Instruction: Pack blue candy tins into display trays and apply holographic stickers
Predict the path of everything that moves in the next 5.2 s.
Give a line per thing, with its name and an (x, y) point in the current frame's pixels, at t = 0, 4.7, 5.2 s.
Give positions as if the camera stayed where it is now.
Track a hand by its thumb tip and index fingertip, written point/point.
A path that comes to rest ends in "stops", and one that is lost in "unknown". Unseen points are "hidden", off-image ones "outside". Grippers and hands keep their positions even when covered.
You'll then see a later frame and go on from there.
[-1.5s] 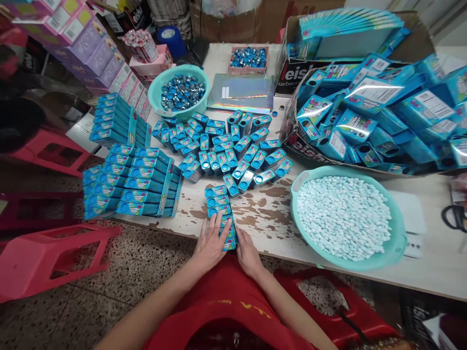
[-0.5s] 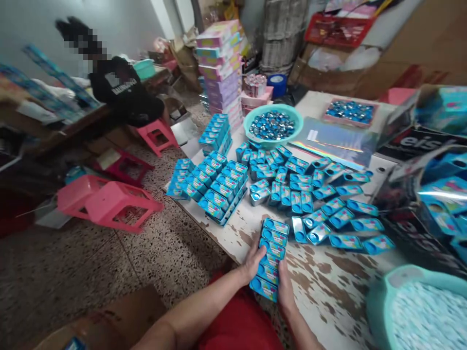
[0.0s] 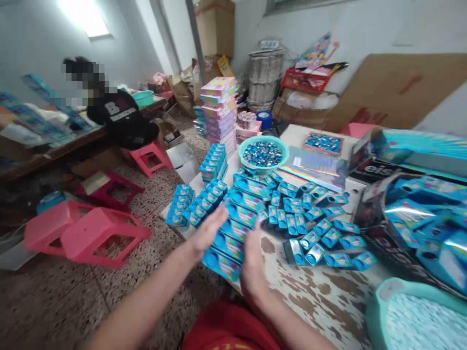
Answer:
fanned stack of teal display trays: hidden (168, 197) (130, 268)
left hand: (226, 208)/(231, 202) (152, 204)/(153, 200) (96, 294)/(119, 281)

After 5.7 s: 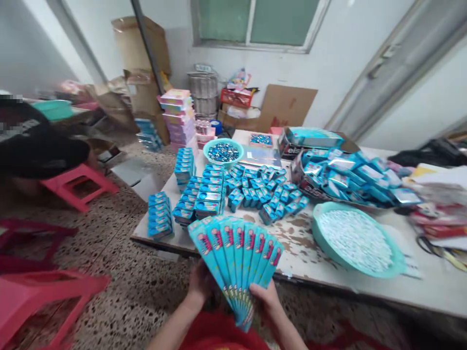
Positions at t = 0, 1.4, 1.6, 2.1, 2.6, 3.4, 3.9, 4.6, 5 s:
fanned stack of teal display trays: (237, 264) hidden (280, 156) stops
teal display tray with white interior: hidden (247, 235) (246, 225) (245, 231) (245, 224) (245, 224) (245, 224) (252, 228) (258, 226)
teal display tray with white interior: hidden (261, 235) (266, 228) (305, 241) (309, 231) stops
bunch of blue candy tins: hidden hidden hidden hidden (293, 190) (283, 198) (285, 203) (264, 208) (264, 200)
left hand: (222, 262)/(221, 257) (242, 239)/(236, 236) (253, 229)/(243, 230) (241, 237)/(234, 236) (284, 209)/(272, 198) (271, 219)/(266, 205) (280, 229)/(268, 206) (251, 233)/(246, 212) (252, 226)/(251, 205)

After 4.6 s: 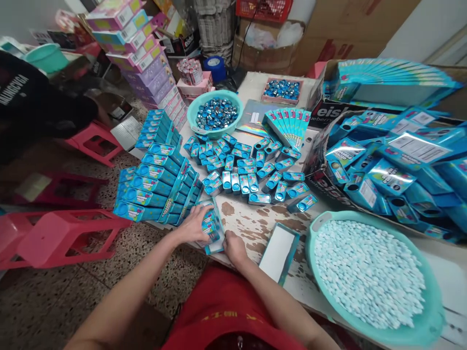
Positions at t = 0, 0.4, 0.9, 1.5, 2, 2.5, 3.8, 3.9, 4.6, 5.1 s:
teal display tray with white interior: (212, 229) (218, 229) (219, 227) (219, 227) (219, 227) (219, 227) (212, 224) (211, 224) (209, 222) (203, 223)
bunch of blue candy tins: (210, 224) (217, 209) (213, 208) (213, 208) (213, 208) (213, 208) (213, 208) (213, 208) (213, 208) (202, 209)
bunch of blue candy tins: hidden hidden (255, 189) (251, 202) (253, 201) (249, 216) (208, 230) (207, 230) (209, 231) (209, 236)
left hand: (208, 235)/(212, 207) (217, 224)/(222, 199) (260, 184)/(250, 172) (248, 200)/(256, 190) (250, 214)/(258, 194) (250, 229)/(258, 204) (206, 244)/(220, 224) (206, 244)/(220, 225) (206, 245)/(218, 233) (214, 240)/(209, 219)
right hand: (227, 240)/(225, 237) (231, 242)/(232, 236) (263, 204)/(259, 198) (260, 207)/(253, 196) (253, 215)/(251, 193) (264, 216)/(259, 206) (223, 233)/(220, 221) (222, 234)/(219, 221) (223, 233)/(220, 223) (224, 222)/(226, 213)

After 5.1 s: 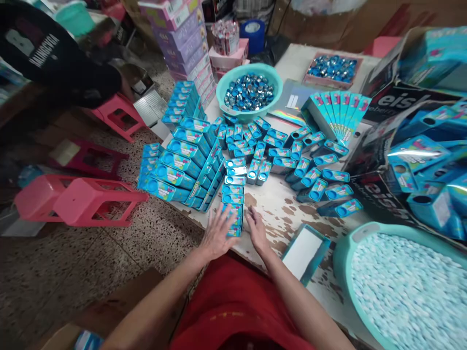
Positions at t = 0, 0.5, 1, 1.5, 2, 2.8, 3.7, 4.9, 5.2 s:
teal display tray with white interior: (233, 211) (233, 216) (234, 212) (239, 210) (249, 211) stops
teal display tray with white interior: (305, 255) (305, 255) (305, 255) (305, 255) (294, 243) (300, 249) (306, 245) (303, 237) (303, 237)
bunch of blue candy tins: (233, 195) (235, 199) (237, 195) (242, 192) stops
bunch of blue candy tins: hidden hidden hidden (345, 196) (347, 193) (353, 200) (335, 227) (338, 219) (338, 219)
bunch of blue candy tins: hidden hidden hidden hidden hidden hidden hidden (312, 170) (322, 189)
left hand: (236, 228)/(233, 206) (224, 200)/(219, 188) (232, 201)/(224, 182) (252, 204)/(247, 180) (361, 208)/(348, 178) (337, 218)/(356, 188) (311, 238)/(335, 221) (309, 182)/(320, 165) (312, 189)/(333, 181)
right hand: (246, 211)/(247, 202) (244, 200)/(252, 192) (240, 211)/(257, 195) (258, 245)/(263, 226) (301, 253)/(307, 239) (307, 252)/(304, 238) (311, 243)/(305, 233) (301, 230)/(315, 215) (301, 229)/(315, 215)

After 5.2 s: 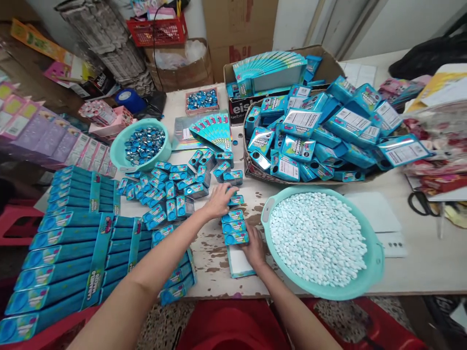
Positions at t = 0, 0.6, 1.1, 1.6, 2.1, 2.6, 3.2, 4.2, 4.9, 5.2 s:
fanned stack of teal display trays: (214, 131) (214, 131) (214, 131) (214, 131) (214, 131) (214, 131) (214, 131) (213, 129) (254, 142) (237, 148)
teal display tray with white interior: (239, 250) (239, 249) (238, 248) (239, 248) (240, 246) (239, 244) (238, 241) (226, 227) (202, 241) (202, 241)
teal display tray with white interior: hidden hidden hidden hidden hidden hidden hidden hidden (159, 138) (186, 152)
bunch of blue candy tins: (234, 227) (234, 227) (234, 227) (234, 227) (234, 227) (234, 227) (238, 218) (228, 211) (220, 214) (220, 214)
bunch of blue candy tins: (232, 199) (239, 185) (232, 245) (246, 262) (247, 259) (239, 253) (238, 251) (228, 243) (221, 249) (221, 249)
left hand: (225, 204)/(236, 188) (243, 195)/(249, 171) (234, 258)/(229, 207) (241, 275)/(252, 243) (245, 273)/(257, 243) (241, 269)/(258, 250) (228, 235)/(224, 223) (209, 120)/(212, 124) (158, 137)/(159, 141) (188, 135)/(188, 149)
right hand: (243, 239)/(244, 220) (242, 239)/(244, 219) (253, 265)/(251, 249) (255, 269)/(252, 249) (255, 274)/(251, 244) (247, 267)/(248, 245) (244, 245)/(249, 229) (222, 224)/(229, 203) (226, 152)/(244, 138) (212, 156)/(230, 137)

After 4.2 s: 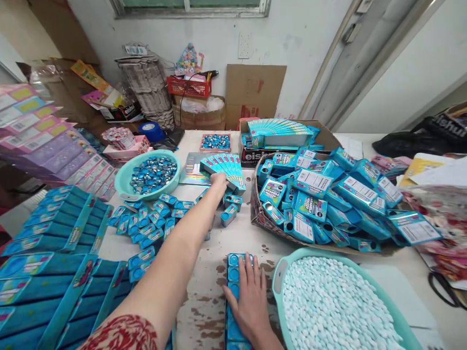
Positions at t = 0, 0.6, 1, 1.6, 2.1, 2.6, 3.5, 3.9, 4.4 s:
fanned stack of teal display trays: (225, 169) (264, 189) (246, 191) (228, 172) stops
teal display tray with white interior: (242, 303) (225, 341) (225, 341) (225, 341) hidden hidden hidden hidden hidden
teal display tray with white interior: hidden (175, 171) (197, 187) stops
teal display tray with white interior: hidden hidden (217, 182) (240, 305) (242, 308) (242, 309) (244, 315) (244, 317) (245, 312)
bunch of blue candy tins: (239, 273) (235, 283) (235, 283) hidden hidden hidden hidden hidden hidden
bunch of blue candy tins: (241, 329) (236, 344) (236, 344) hidden hidden hidden hidden hidden hidden
pair of blue candy tins: hidden hidden hidden (229, 211) (229, 211) (228, 210) (243, 268) stops
pair of blue candy tins: hidden hidden hidden hidden hidden hidden (196, 236) (196, 229) (250, 305)
left hand: (228, 164)/(230, 168) (178, 175)/(178, 178) (217, 184)/(211, 195) (256, 300)/(253, 287) (215, 214)/(215, 206) (232, 223)/(221, 199) (203, 241)/(194, 221) (201, 238)/(196, 215) (249, 336)/(259, 289)
right hand: (227, 287)/(239, 260) (248, 204)/(264, 191) (235, 207)/(252, 188) unknown

